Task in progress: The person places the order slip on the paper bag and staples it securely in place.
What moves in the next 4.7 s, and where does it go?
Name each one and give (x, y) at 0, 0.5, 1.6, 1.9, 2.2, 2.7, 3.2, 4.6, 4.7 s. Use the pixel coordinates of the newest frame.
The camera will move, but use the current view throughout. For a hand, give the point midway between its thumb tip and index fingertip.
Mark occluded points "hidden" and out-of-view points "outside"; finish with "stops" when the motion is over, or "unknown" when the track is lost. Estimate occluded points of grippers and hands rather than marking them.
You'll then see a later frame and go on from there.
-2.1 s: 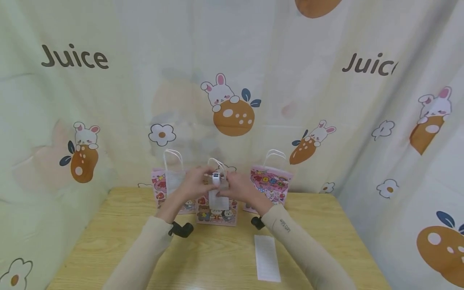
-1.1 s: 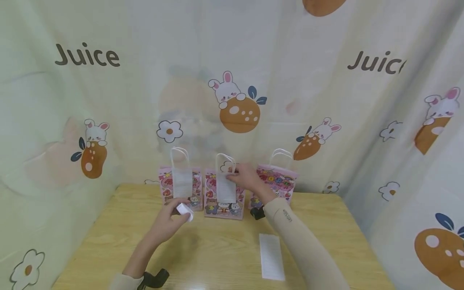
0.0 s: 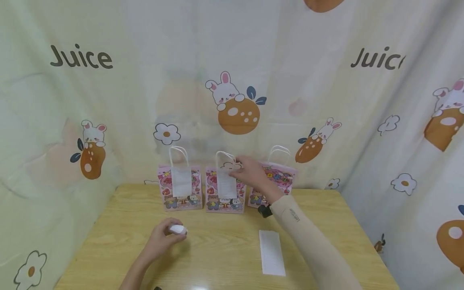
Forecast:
small white stapler: (178, 230) (175, 233) (163, 238) stops
white paper order slip: (272, 252) (272, 252) (272, 252) (272, 252) (272, 252) (272, 252) (273, 255) (272, 202) (272, 200)
left hand: (193, 228) (190, 230) (180, 234) (179, 235) (178, 235) (176, 229) (184, 229) (216, 252) (217, 252)
right hand: (239, 168) (254, 170) (282, 225) (283, 230) (282, 230) (281, 232) (281, 231) (284, 188) (285, 185)

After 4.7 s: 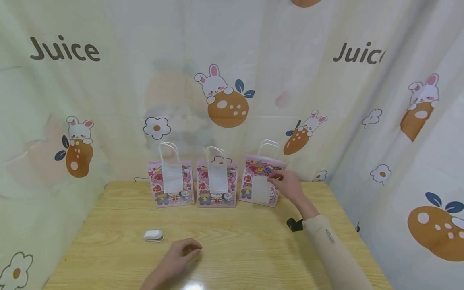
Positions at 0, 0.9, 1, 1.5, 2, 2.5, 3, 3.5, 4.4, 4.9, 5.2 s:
small white stapler: (153, 236) (153, 236) (153, 236) (153, 236) (153, 236) (153, 236) (153, 236) (153, 236) (155, 229) (165, 210) (177, 208)
pink cartoon paper bag: (262, 181) (262, 181) (262, 181) (261, 182) (264, 184) (270, 194) (260, 208) (238, 217) (219, 218) stops
white paper order slip: (262, 189) (263, 175) (264, 175) (261, 173) (265, 176) (270, 186) (258, 199) (236, 208) (220, 209) stops
right hand: (275, 178) (278, 163) (278, 163) (278, 160) (280, 164) (284, 171) (272, 183) (250, 192) (234, 191) stops

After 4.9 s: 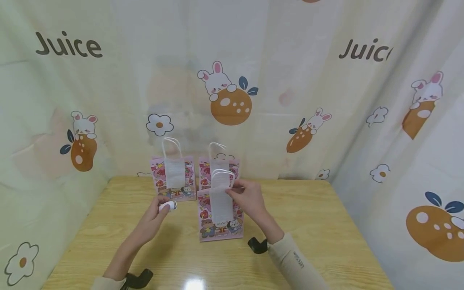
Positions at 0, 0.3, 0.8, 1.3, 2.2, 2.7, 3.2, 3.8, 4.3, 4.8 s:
small white stapler: (167, 206) (179, 205) (203, 195) (216, 189) (218, 190) (219, 191) (218, 194) (219, 194) (197, 197) (173, 204)
pink cartoon paper bag: (220, 214) (220, 215) (220, 215) (220, 214) (219, 215) (219, 216) (218, 218) (217, 217) (224, 216) (243, 211)
white paper order slip: (221, 206) (221, 206) (220, 207) (218, 208) (218, 209) (218, 210) (217, 211) (217, 211) (224, 208) (242, 201)
left hand: (179, 201) (191, 201) (215, 193) (228, 187) (229, 191) (230, 193) (230, 195) (230, 194) (208, 195) (188, 201)
right hand: (235, 189) (235, 189) (233, 189) (233, 189) (233, 192) (227, 197) (224, 196) (227, 197) (236, 197) (255, 189)

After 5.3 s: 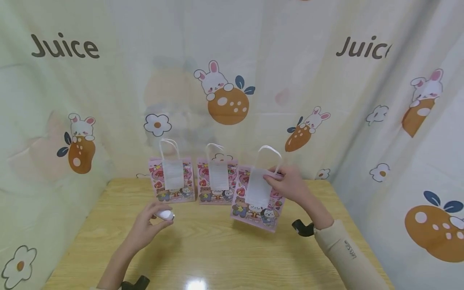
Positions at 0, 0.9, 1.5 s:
small white stapler: (165, 215) (158, 223) (161, 225)
pink cartoon paper bag: (259, 199) (267, 183) (264, 182)
white paper order slip: (259, 188) (268, 174) (264, 173)
left hand: (182, 213) (175, 221) (176, 222)
right hand: (271, 177) (280, 164) (277, 163)

